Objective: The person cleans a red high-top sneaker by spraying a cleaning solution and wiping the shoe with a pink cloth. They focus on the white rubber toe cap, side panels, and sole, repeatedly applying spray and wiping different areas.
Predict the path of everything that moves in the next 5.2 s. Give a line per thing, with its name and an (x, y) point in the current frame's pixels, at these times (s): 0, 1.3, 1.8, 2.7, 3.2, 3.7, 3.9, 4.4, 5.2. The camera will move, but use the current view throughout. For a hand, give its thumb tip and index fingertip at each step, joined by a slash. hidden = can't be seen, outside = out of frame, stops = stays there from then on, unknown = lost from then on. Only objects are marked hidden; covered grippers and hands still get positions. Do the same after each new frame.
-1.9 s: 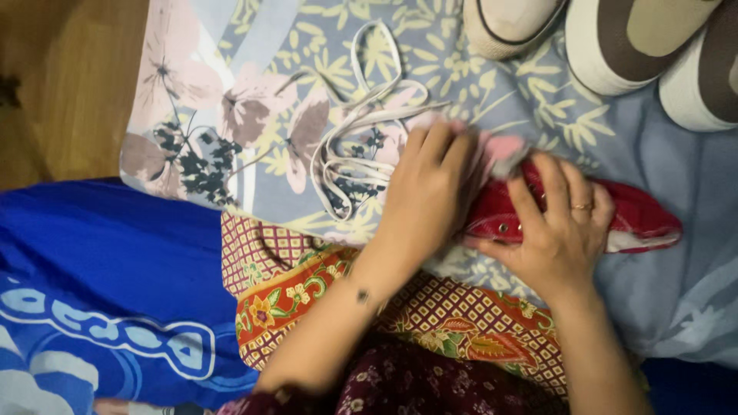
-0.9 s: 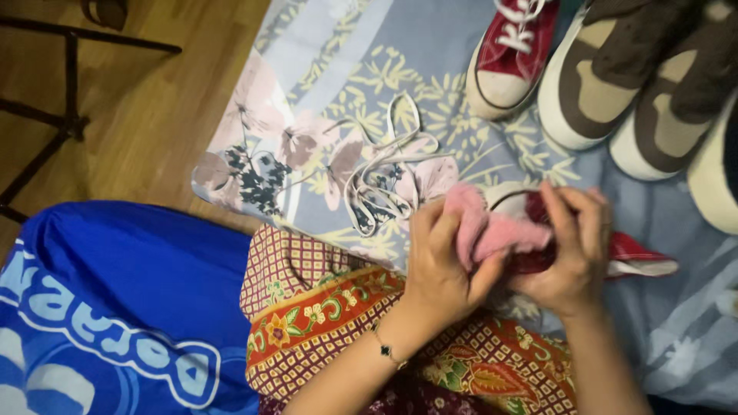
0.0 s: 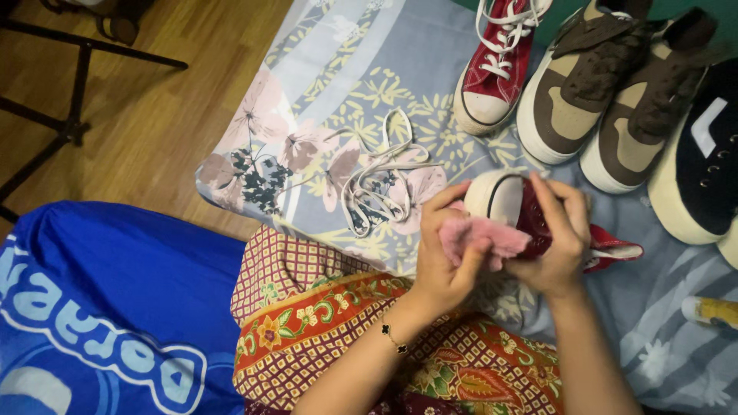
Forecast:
unlaced red high-top sneaker: (544, 225) (578, 224) (578, 224) (566, 223) (598, 216) (634, 240) (640, 244) (637, 242) (628, 239)
pink cloth: (479, 239) (456, 211) (454, 204) (451, 212) stops
white and yellow spray bottle: (713, 311) (713, 311) (713, 311) (455, 269) (433, 280) (493, 270) (487, 263) (498, 256) (508, 253)
left hand: (483, 230)/(463, 205) (446, 230)/(436, 177) (456, 217)/(445, 193) (464, 265)/(467, 216) (437, 247)/(440, 189) (543, 266)/(542, 216) (538, 256)/(536, 204) (539, 252)/(540, 205) (534, 256)/(536, 210)
right hand: (484, 240)/(538, 171) (557, 255)/(632, 195) (683, 250)/outside (505, 258)/(509, 192) (537, 255)/(535, 174) (563, 267)/(579, 177) (567, 267)/(591, 174) (559, 263)/(584, 173) (553, 262)/(576, 171)

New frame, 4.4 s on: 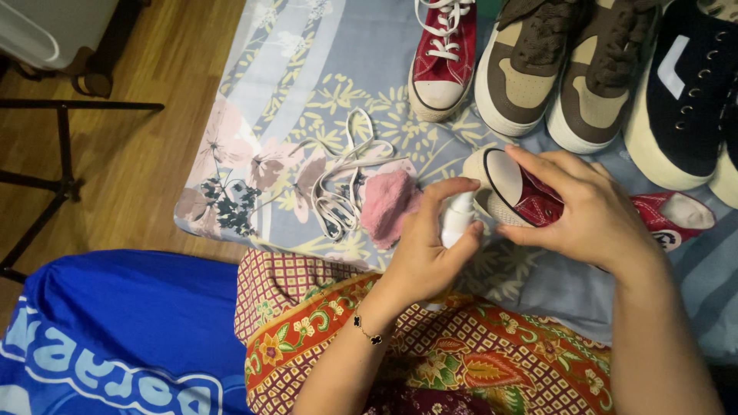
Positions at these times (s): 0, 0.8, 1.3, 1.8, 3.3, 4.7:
unlaced red high-top sneaker: (582, 204) (574, 203) (561, 212) (558, 213) (548, 218) (514, 210)
pink cloth: (389, 205) (389, 205) (389, 205) (389, 205) (464, 207) (450, 155)
white and yellow spray bottle: (451, 240) (455, 234) (243, 164) (227, 156) stops
left hand: (477, 227)/(468, 183) (475, 231)/(467, 188) (258, 145)/(201, 137) (312, 198)/(263, 183) (468, 231)/(468, 200) (451, 178)/(452, 153)
right hand: (505, 235)/(507, 146) (502, 236)/(501, 146) (485, 242)/(491, 160) (489, 244)/(493, 162) (488, 236)/(499, 149) (474, 232)/(486, 169)

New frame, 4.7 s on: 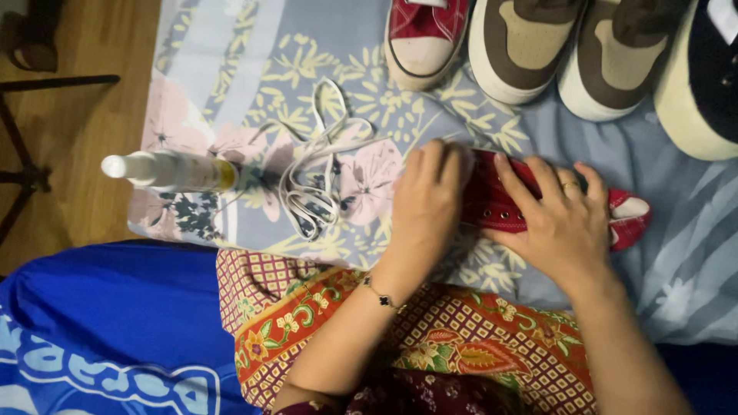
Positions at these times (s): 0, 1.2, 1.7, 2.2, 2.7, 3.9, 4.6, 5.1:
unlaced red high-top sneaker: (530, 196) (532, 203) (528, 201) (531, 198) (529, 201) (585, 248) (604, 258) (603, 261)
pink cloth: (459, 159) (462, 209) (472, 173) (460, 165) (444, 220) (428, 235) (547, 273) (541, 274)
left hand: (460, 176)/(461, 148) (452, 224)/(462, 186) (468, 178)/(461, 152) (467, 175)/(444, 152) (449, 232)/(439, 205) (414, 246)/(412, 216) (536, 285)/(555, 270) (531, 271)/(536, 259)
right hand: (486, 230)/(501, 160) (485, 236)/(504, 163) (483, 235)/(499, 166) (482, 234)/(504, 165) (483, 232)/(502, 164) (498, 279)/(526, 178) (523, 254)/(587, 173) (510, 285)/(579, 184)

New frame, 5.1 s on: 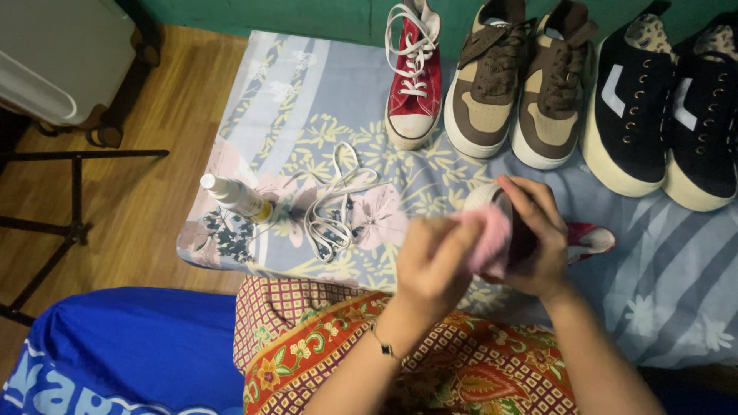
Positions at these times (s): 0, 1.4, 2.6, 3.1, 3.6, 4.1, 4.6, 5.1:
unlaced red high-top sneaker: (530, 231) (506, 240) (518, 230) (531, 237) (529, 239) (516, 239) (549, 227) (515, 200)
pink cloth: (485, 239) (467, 284) (495, 260) (490, 219) (473, 221) (430, 234) (402, 212) (377, 234)
left hand: (480, 240)/(475, 216) (465, 278)/(454, 265) (477, 271)/(475, 243) (465, 232)/(463, 200) (456, 216)/(449, 191) (433, 259)/(436, 225) (402, 217)/(398, 197) (375, 244)/(366, 221)
right hand: (469, 260)/(505, 175) (453, 250)/(469, 190) (474, 246)/(493, 175) (474, 270)/(496, 184) (474, 252)/(492, 185) (447, 264)/(454, 202) (471, 276)/(459, 207) (471, 277)/(469, 231)

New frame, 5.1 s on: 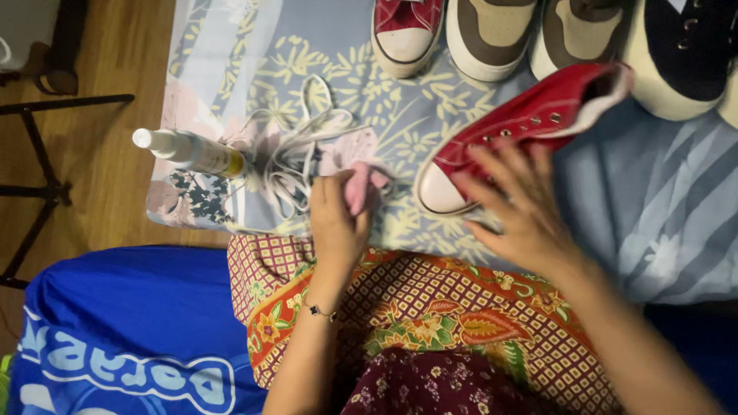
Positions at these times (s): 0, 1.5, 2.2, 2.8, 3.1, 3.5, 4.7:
unlaced red high-top sneaker: (521, 133) (497, 146) (488, 134) (487, 149) (477, 148) (480, 151) (497, 153)
pink cloth: (363, 187) (427, 209) (423, 182) (420, 192) (417, 189) (419, 207) (435, 220)
left hand: (362, 198)/(349, 173) (438, 222)/(398, 167) (436, 218)/(394, 176) (425, 222)/(402, 188) (432, 224)/(405, 188) (427, 224)/(412, 195) (436, 227)/(414, 188)
right hand: (471, 225)/(466, 175) (428, 215)/(421, 195) (434, 195)/(429, 181) (418, 206)/(413, 191) (425, 203)/(419, 189) (424, 208)/(417, 200) (430, 229)/(421, 218)

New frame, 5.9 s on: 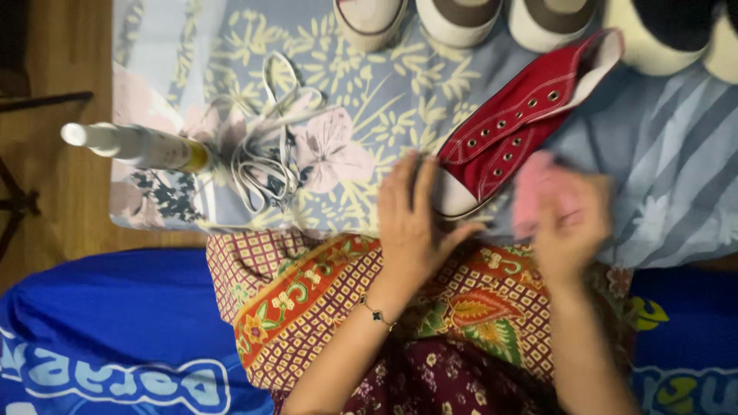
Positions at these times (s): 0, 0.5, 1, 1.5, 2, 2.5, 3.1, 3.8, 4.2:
unlaced red high-top sneaker: (521, 124) (540, 131) (527, 116) (520, 154) (493, 150) (502, 160) (504, 150) (511, 156) (510, 147)
pink cloth: (544, 194) (497, 171) (500, 145) (605, 149) (604, 153) (604, 157) (639, 95) (489, 207) (480, 215)
left hand: (480, 225)/(431, 160) (478, 205)/(451, 156) (468, 188)/(444, 148) (492, 224)/(478, 157) (582, 152)/(595, 132) (554, 99)/(568, 102) (538, 86)/(560, 84) (542, 97)/(560, 95) (544, 86)/(564, 84)
right hand: (550, 186)/(555, 177) (506, 179)/(499, 163) (515, 170)/(514, 155) (607, 140)/(639, 106) (588, 144)/(618, 116) (596, 147)/(619, 116) (601, 138)/(604, 112) (518, 230)/(495, 223) (507, 242)/(494, 232)

